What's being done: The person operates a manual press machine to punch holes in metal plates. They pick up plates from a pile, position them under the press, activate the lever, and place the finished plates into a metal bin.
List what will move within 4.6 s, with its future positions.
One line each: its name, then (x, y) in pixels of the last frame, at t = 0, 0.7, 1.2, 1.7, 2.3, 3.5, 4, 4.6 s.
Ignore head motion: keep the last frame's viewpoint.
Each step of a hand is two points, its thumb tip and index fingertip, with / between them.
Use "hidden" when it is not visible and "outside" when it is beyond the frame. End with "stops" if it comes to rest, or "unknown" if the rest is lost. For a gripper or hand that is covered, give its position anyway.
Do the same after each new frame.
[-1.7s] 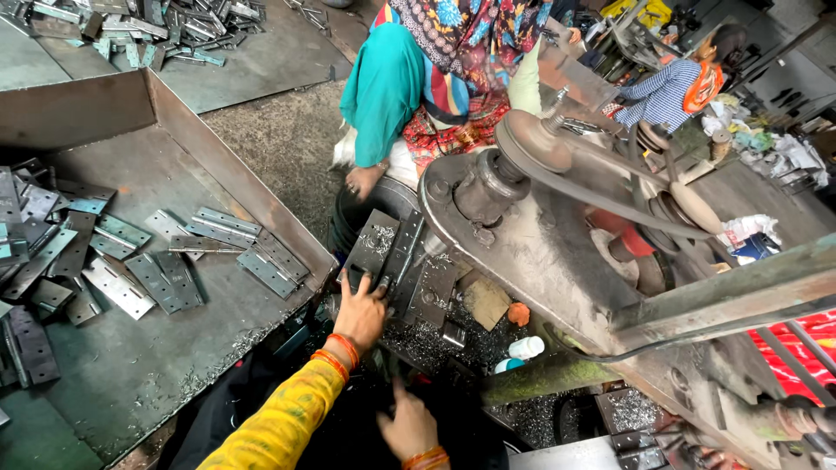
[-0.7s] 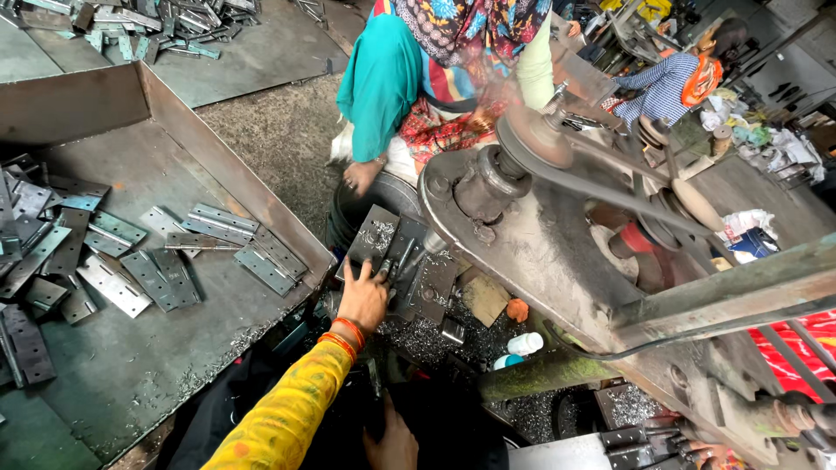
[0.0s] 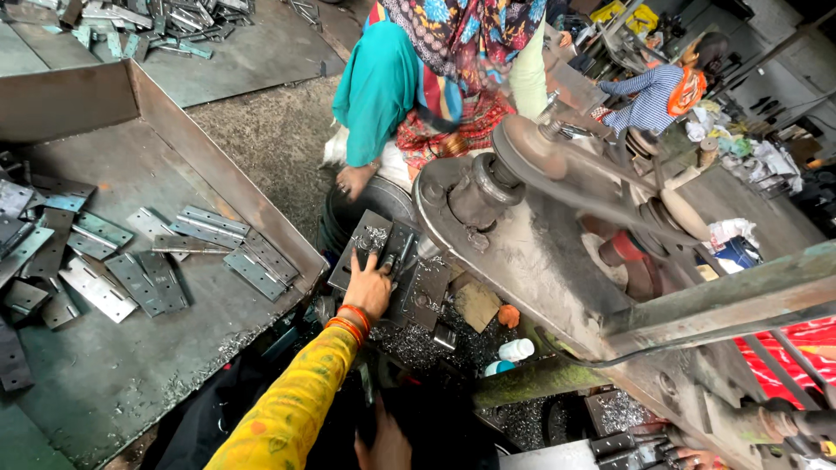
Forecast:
press lever with black grip: (367, 398) (363, 395) (385, 376) (382, 383) hidden (379, 385) (367, 396) (362, 397)
dark steel hinge: (401, 256) (402, 245) (397, 246) (388, 297) (407, 313) (392, 273) (398, 259) (399, 251)
left hand: (386, 287)/(385, 279) (386, 276)/(381, 270) (387, 278)/(381, 270) (360, 337)/(362, 324) (371, 304)/(383, 290) (366, 314)/(369, 303) (373, 300)/(371, 293) (382, 292)/(380, 285)
right hand: (357, 430)/(380, 387) (353, 432)/(376, 390) (368, 410)/(388, 364) (370, 404)/(388, 370) (430, 327)/(433, 321) (366, 422)/(388, 377) (353, 439)/(379, 387) (352, 435)/(374, 388)

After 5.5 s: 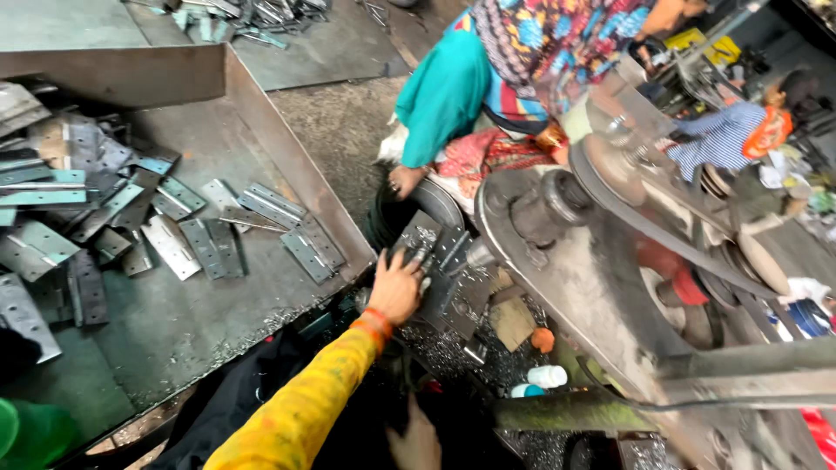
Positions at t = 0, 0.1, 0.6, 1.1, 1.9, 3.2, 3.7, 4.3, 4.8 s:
press lever with black grip: (404, 393) (406, 386) (409, 379) (411, 381) (413, 384) (389, 398) (417, 376) (415, 381) (390, 401)
blue-grey steel hinge: (313, 249) (313, 249) (312, 249) (294, 269) (439, 279) (439, 267) (445, 263) (449, 258) (451, 254)
left hand: (418, 289)/(419, 274) (388, 277)/(383, 257) (321, 273)/(279, 260) (297, 292)/(275, 262) (396, 332)/(414, 322) (420, 296)/(416, 292) (423, 294)/(425, 291) (428, 291)/(425, 284) (428, 283)/(426, 279)
right hand: (386, 421)/(412, 381) (398, 411)/(417, 379) (402, 397)/(418, 369) (402, 398)/(417, 371) (402, 402)/(421, 376) (372, 436)/(404, 391) (406, 400)/(421, 370) (403, 407)/(424, 371) (379, 427)/(406, 388)

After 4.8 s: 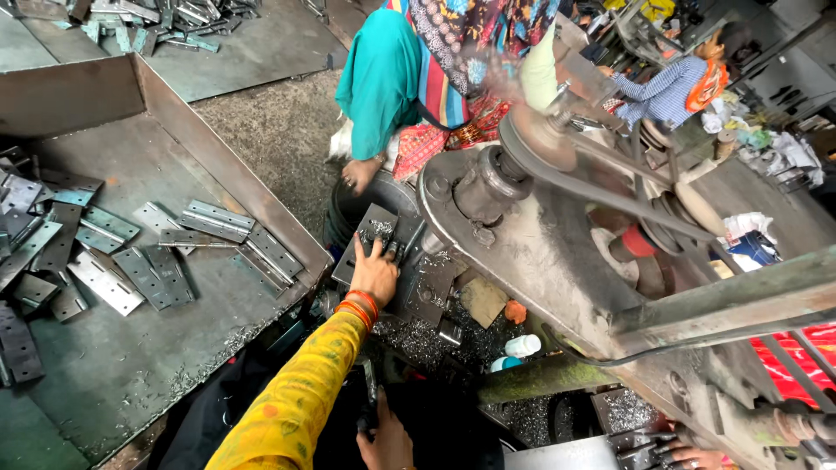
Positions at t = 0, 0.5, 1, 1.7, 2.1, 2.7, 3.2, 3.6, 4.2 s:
press lever with black grip: (370, 399) (392, 374) hidden hidden (372, 399) (377, 394) (389, 374) (376, 395) (375, 394)
blue-grey steel hinge: (410, 243) (398, 287) (409, 339) (398, 287) (396, 275) (406, 258) (404, 252) (405, 254) (410, 235)
left hand: (391, 275)/(389, 271) (369, 337)/(368, 326) (381, 337)/(382, 320) (375, 333)/(375, 311) (381, 316)/(377, 299) (383, 296)/(382, 287) (389, 285)/(387, 278) (396, 292)/(392, 285) (395, 271)/(393, 267)
right hand: (362, 426)/(385, 383) (379, 395)/(397, 362) (415, 360)/(428, 336) (392, 342)/(395, 307) (363, 436)/(387, 384) (367, 433)/(390, 378) (379, 406)/(395, 359) (367, 429)/(389, 376) (362, 421)/(384, 383)

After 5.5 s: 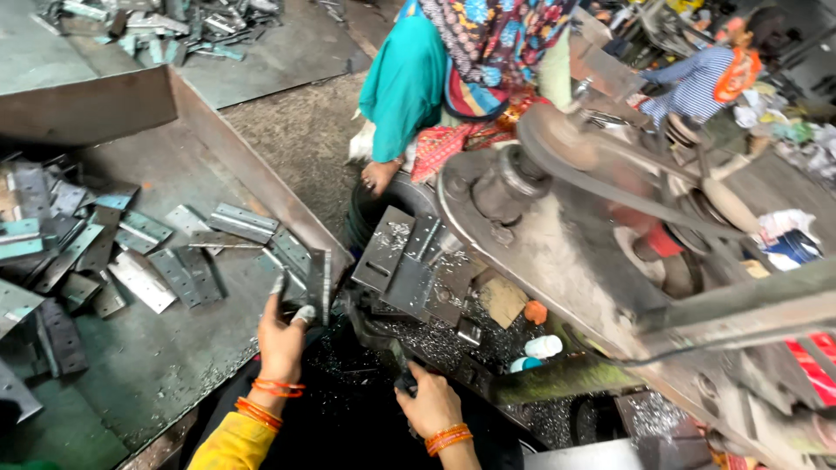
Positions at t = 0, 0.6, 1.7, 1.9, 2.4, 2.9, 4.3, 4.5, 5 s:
press lever with black grip: (404, 371) (409, 380) (409, 376) (393, 397) (413, 375) (412, 378) stops
dark grey steel hinge: (311, 285) (419, 270) (425, 248) (428, 240) (428, 252) (427, 249) (422, 246) (416, 280) (406, 303)
left hand: (310, 311)/(287, 281) (399, 328)/(398, 310) (398, 302)/(397, 294) (404, 297)/(403, 289) (409, 287)/(409, 279) (413, 286)/(410, 279) (407, 286)/(405, 278) (392, 327)/(393, 316) (391, 337)/(398, 321)
right hand: (398, 389)/(410, 362) (398, 397)/(412, 366) (403, 400)/(417, 367) (386, 433)/(411, 386) (402, 406)/(416, 368) (400, 410)/(417, 371) (395, 413)/(413, 370) (396, 405)/(414, 367) (398, 395)/(416, 363)

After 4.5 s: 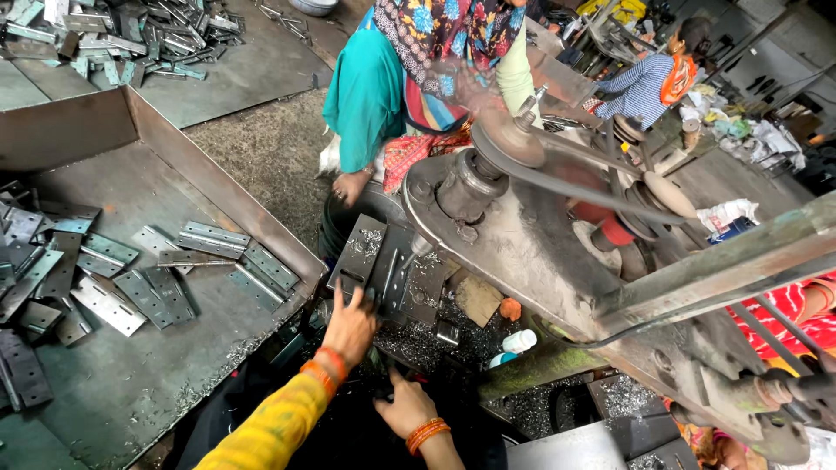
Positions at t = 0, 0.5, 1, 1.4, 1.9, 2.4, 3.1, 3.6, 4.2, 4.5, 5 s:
press lever with black grip: (385, 379) (385, 375) (401, 404) (401, 404) (373, 394) (369, 398) (373, 398) (384, 381) (380, 378) (377, 372) (382, 368)
dark grey steel hinge: (391, 278) (381, 300) (418, 292) (393, 288) (390, 273) (391, 259) (399, 249) (397, 238) stops
teal-grey steel hinge: (260, 282) (260, 282) (260, 282) (260, 282) (260, 282) (260, 282) (260, 282) (260, 282) (260, 282) (255, 280) (233, 295)
folded teal steel hinge: (273, 266) (273, 266) (273, 266) (273, 266) (273, 266) (273, 266) (273, 266) (273, 266) (273, 266) (273, 266) (256, 281)
left hand: (369, 326)/(370, 315) (369, 334)/(375, 319) (371, 287)/(369, 261) (374, 336)/(373, 312) (368, 314)/(367, 304) (382, 293)/(376, 285) (384, 291)/(384, 285) (388, 275)/(381, 270) (368, 279)/(367, 264) (279, 309)/(273, 293) (257, 335)/(252, 330)
right hand: (376, 401)/(392, 363) (377, 391)/(394, 359) (435, 322)/(443, 309) (393, 342)/(397, 315) (362, 438)/(385, 384) (360, 436)/(382, 384) (363, 431)/(386, 386) (371, 415)/(386, 368) (369, 410)/(388, 366) (377, 388)/(389, 362) (379, 385)/(391, 359)

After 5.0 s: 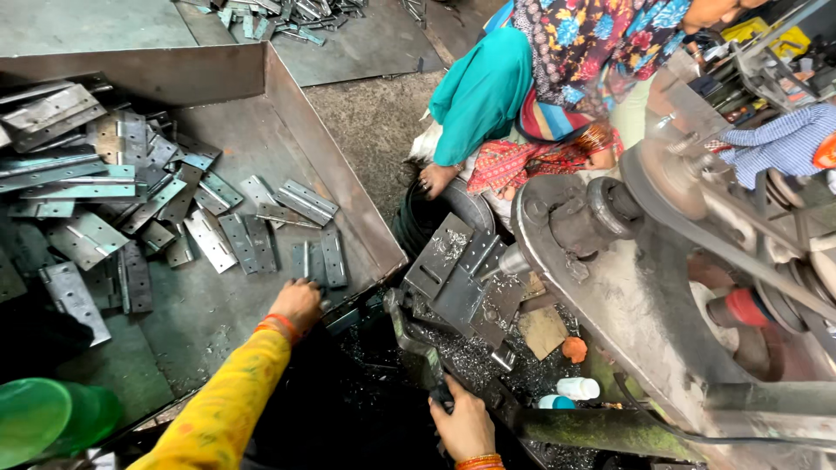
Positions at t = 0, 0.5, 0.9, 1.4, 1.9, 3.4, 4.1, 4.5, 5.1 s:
press lever with black grip: (440, 385) (436, 384) (440, 388) (439, 385) (441, 395) (441, 385) (436, 392) (420, 403) (407, 415)
teal-grey steel hinge: (308, 265) (286, 289) (287, 291) (466, 274) (472, 282) (475, 269) (476, 267) (480, 262) (481, 269)
folded teal steel hinge: (333, 258) (320, 270) stops
left hand: (320, 308)/(317, 301) (269, 307)/(263, 288) (277, 300)/(268, 271) (432, 292)/(428, 262) (427, 332)/(439, 309) (447, 301)/(451, 290) (449, 301)/(445, 293) (453, 289)/(450, 283) (459, 288)/(454, 281)
right hand: (432, 400)/(448, 374) (429, 399)/(446, 371) (431, 402)/(444, 375) (422, 402)/(438, 376) (421, 413)/(441, 385) (422, 415)/(444, 381) (416, 420)/(441, 385) (400, 444)/(430, 399) (396, 440)/(423, 403)

